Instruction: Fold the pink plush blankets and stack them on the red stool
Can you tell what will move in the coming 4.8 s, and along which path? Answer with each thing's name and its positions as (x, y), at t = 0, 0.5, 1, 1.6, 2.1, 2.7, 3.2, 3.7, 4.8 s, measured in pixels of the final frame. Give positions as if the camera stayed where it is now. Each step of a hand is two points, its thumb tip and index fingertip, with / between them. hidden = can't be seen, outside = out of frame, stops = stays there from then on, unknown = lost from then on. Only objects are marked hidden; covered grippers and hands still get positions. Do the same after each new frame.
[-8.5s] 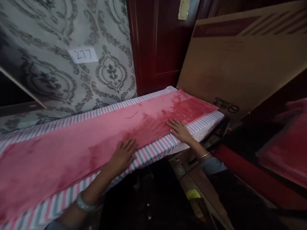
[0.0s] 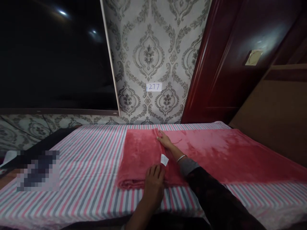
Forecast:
pink plush blanket: (197, 153) (192, 155) (192, 154) (195, 156) (192, 158) (198, 157) (193, 154) (194, 154) (196, 157)
left hand: (158, 180)/(166, 168) (159, 179)/(167, 171) (165, 180)/(168, 171) (146, 181)/(147, 165) (121, 185)/(125, 168) (122, 183)/(124, 167) (122, 184)/(124, 167) (122, 183)/(126, 167) (123, 184)/(126, 168)

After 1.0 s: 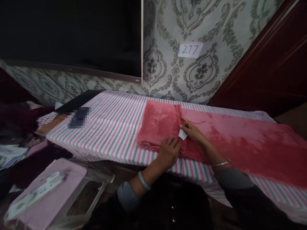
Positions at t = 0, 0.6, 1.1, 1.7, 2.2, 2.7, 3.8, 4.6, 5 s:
pink plush blanket: (211, 135) (218, 138) (214, 139) (220, 139) (214, 135) (217, 135) (219, 138) (212, 135) (211, 134)
left hand: (178, 150)/(182, 143) (160, 146)/(163, 133) (137, 143)/(142, 132) (139, 142)/(141, 131) (138, 142)/(142, 130) (139, 143)/(143, 131) (140, 143)/(143, 132) (147, 116)/(147, 111) (152, 112)/(150, 107)

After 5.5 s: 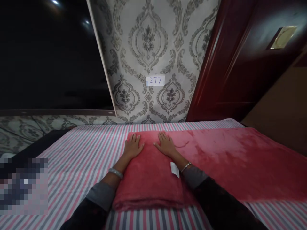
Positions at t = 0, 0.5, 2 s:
left hand: (143, 143)/(139, 136) (143, 142)/(141, 135) (149, 178)/(146, 161)
right hand: (154, 143)/(158, 134) (166, 140)/(163, 136) (160, 180)/(160, 162)

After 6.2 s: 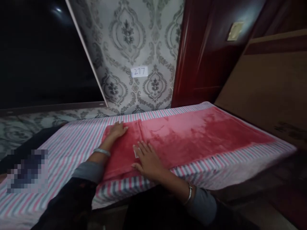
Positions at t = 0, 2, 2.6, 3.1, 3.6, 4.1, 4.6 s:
pink plush blanket: (168, 141) (163, 135) (175, 133) (176, 137) (175, 138) (174, 137) (177, 130)
right hand: (131, 167)/(133, 148) (247, 127)/(240, 123) (238, 118)/(237, 116) (216, 109)/(219, 104) (216, 105)/(214, 103) (221, 110)/(219, 107) (249, 125)/(251, 128)

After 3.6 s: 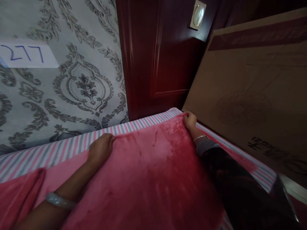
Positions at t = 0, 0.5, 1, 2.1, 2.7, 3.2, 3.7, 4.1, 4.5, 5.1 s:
pink plush blanket: (134, 179) (133, 177) (133, 170) (109, 193) (107, 198) (111, 213) (109, 207) (118, 190) (121, 188) (131, 181)
left hand: (113, 138)/(113, 143) (116, 139)/(114, 143) (122, 138)/(118, 138) outside outside outside outside (125, 217)/(132, 184) (156, 172)/(159, 156) (167, 143)/(165, 134)
right hand: (185, 117)/(183, 114) (190, 124)/(189, 120) (225, 147)/(226, 149) (243, 159)/(242, 155) (243, 158)/(241, 157) unknown

